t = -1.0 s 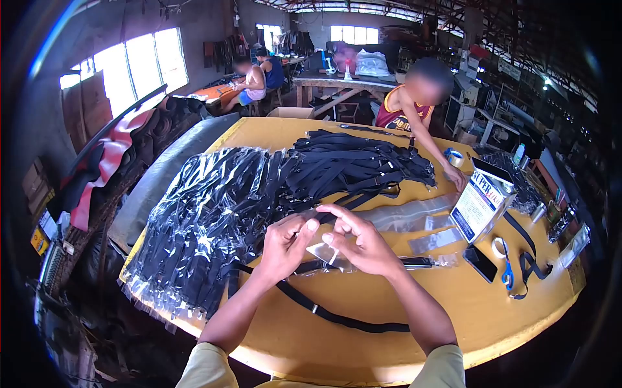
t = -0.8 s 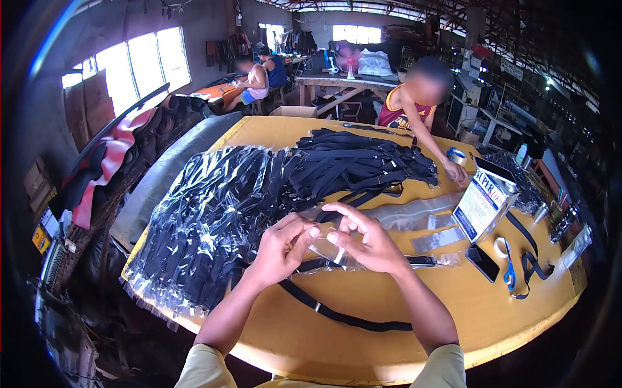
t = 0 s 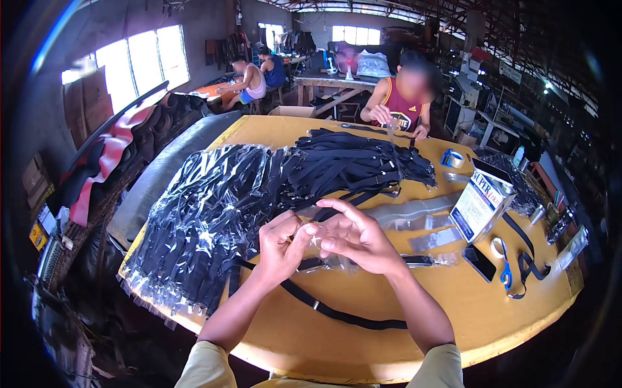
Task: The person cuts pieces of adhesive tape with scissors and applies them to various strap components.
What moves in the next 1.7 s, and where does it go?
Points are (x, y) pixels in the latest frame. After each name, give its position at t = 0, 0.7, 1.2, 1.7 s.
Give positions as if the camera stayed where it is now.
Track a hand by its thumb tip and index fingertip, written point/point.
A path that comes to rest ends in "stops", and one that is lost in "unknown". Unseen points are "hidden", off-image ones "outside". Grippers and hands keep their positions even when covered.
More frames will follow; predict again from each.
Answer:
clear plastic sleeve: (326, 250) (534, 205) (542, 330) (470, 353)
black strap with metal buckle and clip: (319, 307) (319, 307) (345, 307) (401, 299)
left hand: (315, 224)/(305, 237) (421, 309)/(411, 303) (449, 310)/(446, 305) (434, 302)/(434, 299)
right hand: (323, 243)/(319, 203) (555, 177)/(566, 153) unknown

